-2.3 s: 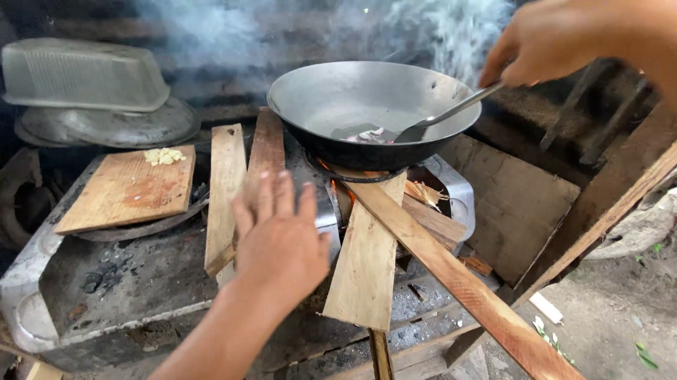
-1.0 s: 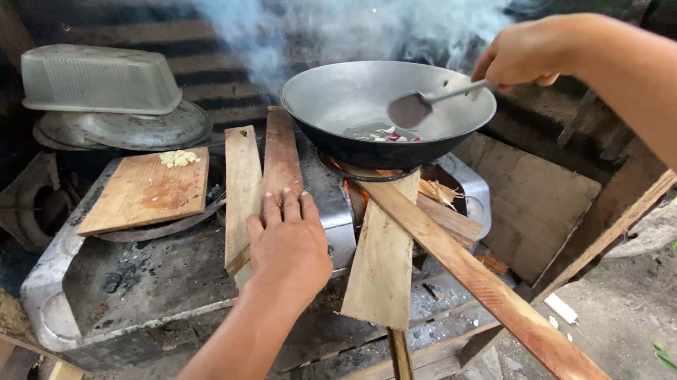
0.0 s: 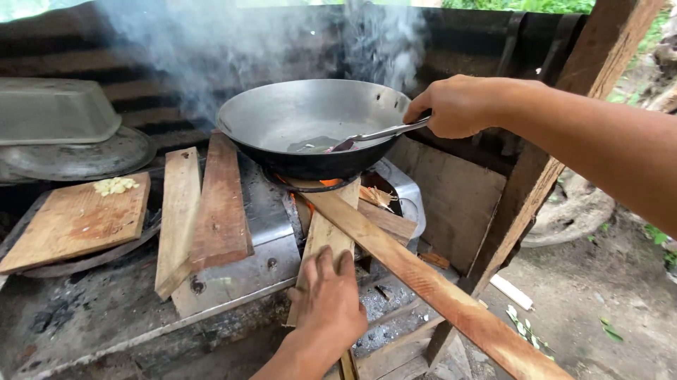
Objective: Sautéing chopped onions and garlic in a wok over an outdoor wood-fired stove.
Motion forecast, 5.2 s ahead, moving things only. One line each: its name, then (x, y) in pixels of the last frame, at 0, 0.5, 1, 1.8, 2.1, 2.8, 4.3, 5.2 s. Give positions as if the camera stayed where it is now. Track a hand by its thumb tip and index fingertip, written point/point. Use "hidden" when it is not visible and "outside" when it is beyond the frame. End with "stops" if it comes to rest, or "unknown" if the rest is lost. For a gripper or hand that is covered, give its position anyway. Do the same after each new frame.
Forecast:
metal spatula: (376, 135) (371, 135) (404, 109) (356, 115) (367, 94) (368, 108) (395, 112) (329, 122)
wide pale wooden plank: (328, 243) (335, 244) (329, 252) (329, 252) (329, 252) (329, 246) (310, 254) (306, 252)
left hand: (361, 317)/(342, 254) (358, 314)/(351, 261) (375, 293)/(361, 259) (389, 271)/(394, 278) (384, 276)/(390, 282) (363, 309)/(317, 262) (361, 319)/(326, 266) (360, 329)/(320, 275)
right hand: (441, 123)/(409, 125) (437, 124)/(401, 122) (466, 74)/(444, 78) (403, 92)/(390, 96) (425, 71)/(408, 76) (420, 69)/(409, 72) (455, 67)/(442, 69) (380, 105)/(355, 103)

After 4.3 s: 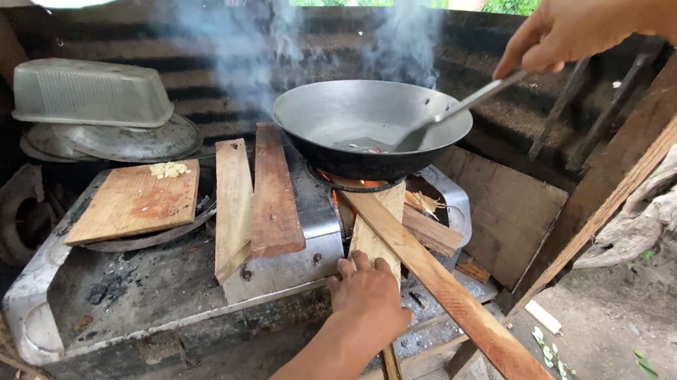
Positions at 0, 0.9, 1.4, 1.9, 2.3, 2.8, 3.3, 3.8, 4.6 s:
metal spatula: (450, 112) (385, 119) (411, 125) (423, 125) (426, 131) (449, 134) stops
long narrow reddish wooden plank: (442, 285) (442, 285) (442, 285) (442, 285) (442, 285) (453, 282) (473, 301) (471, 295) (458, 297)
wide pale wooden plank: (374, 248) (370, 246) (372, 247) (380, 248) (386, 248) (395, 258) (408, 262) (408, 257) (398, 253)
left hand: (409, 318)/(371, 263) (407, 328)/(364, 271) (414, 326)/(357, 259) (421, 316)/(347, 263) (409, 309)/(342, 264) (416, 314)/(349, 270) (432, 312)/(367, 271) (436, 307)/(373, 266) (427, 304)/(370, 254)
right hand: (522, 68)/(505, 70) (443, 103)/(414, 101) (477, 94)/(453, 103) (482, 107)/(455, 105) (502, 111)/(493, 79) (479, 345)/(481, 275) (490, 350)/(482, 274) (490, 340)/(479, 268) (477, 345)/(468, 268)

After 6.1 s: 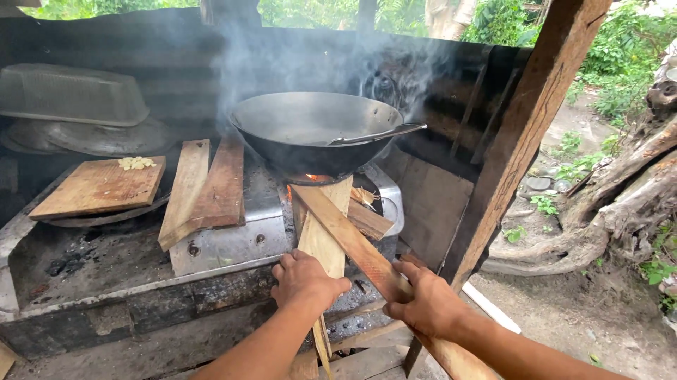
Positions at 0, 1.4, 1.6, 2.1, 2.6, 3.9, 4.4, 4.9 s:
metal spatula: (372, 136) (349, 120) (387, 114) (361, 126) (345, 119) (368, 136) (387, 131) (387, 131)
long narrow reddish wooden plank: (383, 274) (375, 272) (375, 272) (375, 272) (375, 272) (375, 272) (375, 272) (483, 369)
left hand: (349, 288)/(293, 255) (357, 297)/(331, 272) (358, 297)/(330, 269) (367, 297)/(331, 273) (382, 313)/(342, 289) outside (486, 376)/(428, 321) (495, 355)/(436, 303)
right hand: (390, 311)/(399, 266) (378, 91)/(377, 89) (408, 75)/(409, 75) (394, 99)/(398, 112) (375, 91)/(367, 91) (395, 135)/(392, 118) (473, 212)/(474, 210) (522, 372)/(490, 307)

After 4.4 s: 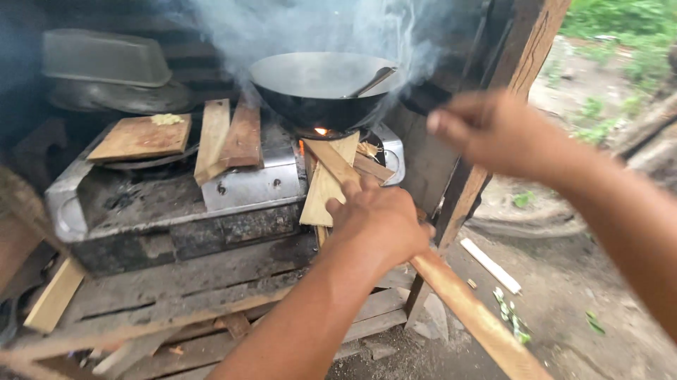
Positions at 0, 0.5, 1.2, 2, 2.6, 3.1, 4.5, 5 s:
long narrow reddish wooden plank: (428, 264) (435, 258) (426, 250) (402, 242) (383, 246) (405, 237) (423, 232) (433, 231)
wide pale wooden plank: (326, 185) (326, 185) (326, 185) (326, 185) (326, 185) (326, 185) (334, 199) (337, 217)
left hand: (433, 241)/(399, 214) (449, 237)/(407, 203) (488, 248)/(450, 233) (490, 249)/(444, 230) (493, 262)/(443, 241) (447, 255)/(424, 264) (336, 256)/(341, 252) (332, 271)/(335, 266)
right hand: (432, 124)/(439, 129) (463, 242)/(446, 201) (484, 249)/(463, 217) (466, 317)/(466, 254) (442, 327)/(447, 279) (482, 320)/(478, 275) (461, 266)/(466, 233) (469, 261)/(471, 224)

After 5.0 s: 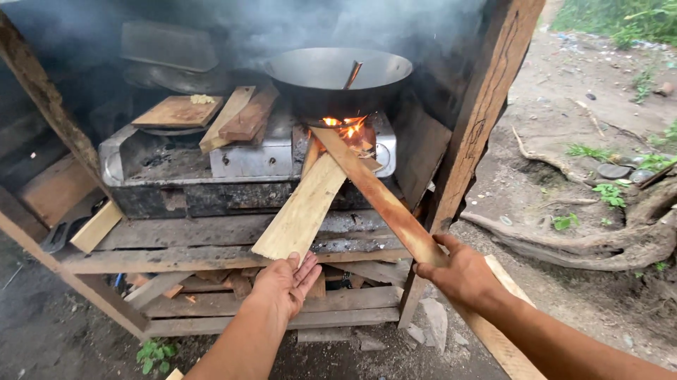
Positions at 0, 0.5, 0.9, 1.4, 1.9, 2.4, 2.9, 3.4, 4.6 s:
metal spatula: (352, 75) (352, 75) (352, 75) (352, 75) (352, 75) (360, 72) (340, 74) (356, 67) (364, 62)
long narrow reddish wooden plank: (421, 245) (427, 246) (420, 241) (424, 239) (432, 221) stops
wide pale wooden plank: (305, 206) (304, 195) (299, 187) (297, 189) (288, 180) stops
left hand: (296, 255)/(303, 253) (293, 242)/(298, 238) (283, 233)/(287, 232) (278, 231)/(281, 238) (306, 230)/(303, 239) (341, 196)/(320, 208) (305, 174)/(304, 164) (288, 136)/(285, 131) (253, 151)/(263, 137)
right hand: (418, 269)/(437, 238) (427, 271)/(441, 240) (420, 267)/(438, 238) (425, 264)/(440, 231) (373, 49)/(397, 54) (386, 60)/(393, 66) (370, 56)/(373, 53) (382, 52)/(386, 60) (377, 60)/(379, 58)

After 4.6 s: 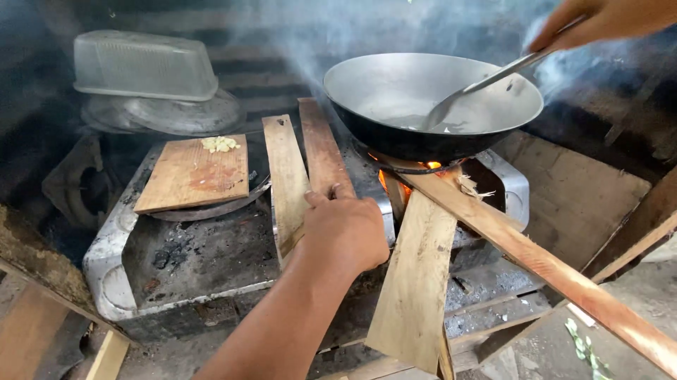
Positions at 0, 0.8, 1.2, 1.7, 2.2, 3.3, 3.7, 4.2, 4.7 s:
metal spatula: (481, 84) (470, 91) (520, 90) (480, 105) (459, 111) (466, 100) (472, 103) (470, 93) (492, 82)
left hand: (362, 247)/(355, 211) (365, 235)/(357, 216) (369, 232)/(360, 213) (362, 234)/(355, 219) (366, 230)/(355, 196) (379, 223)/(348, 183) (398, 222)/(356, 189) (425, 219)/(377, 194) (435, 220)/(385, 201)
right hand: (500, 80)/(490, 76) (517, 60)/(512, 72) (600, 38)/(575, 39) (536, 62)/(549, 84) (503, 89)/(493, 85) (517, 61)/(516, 62) (520, 61)/(518, 76) (510, 63)/(498, 59) (539, 43)/(533, 46)

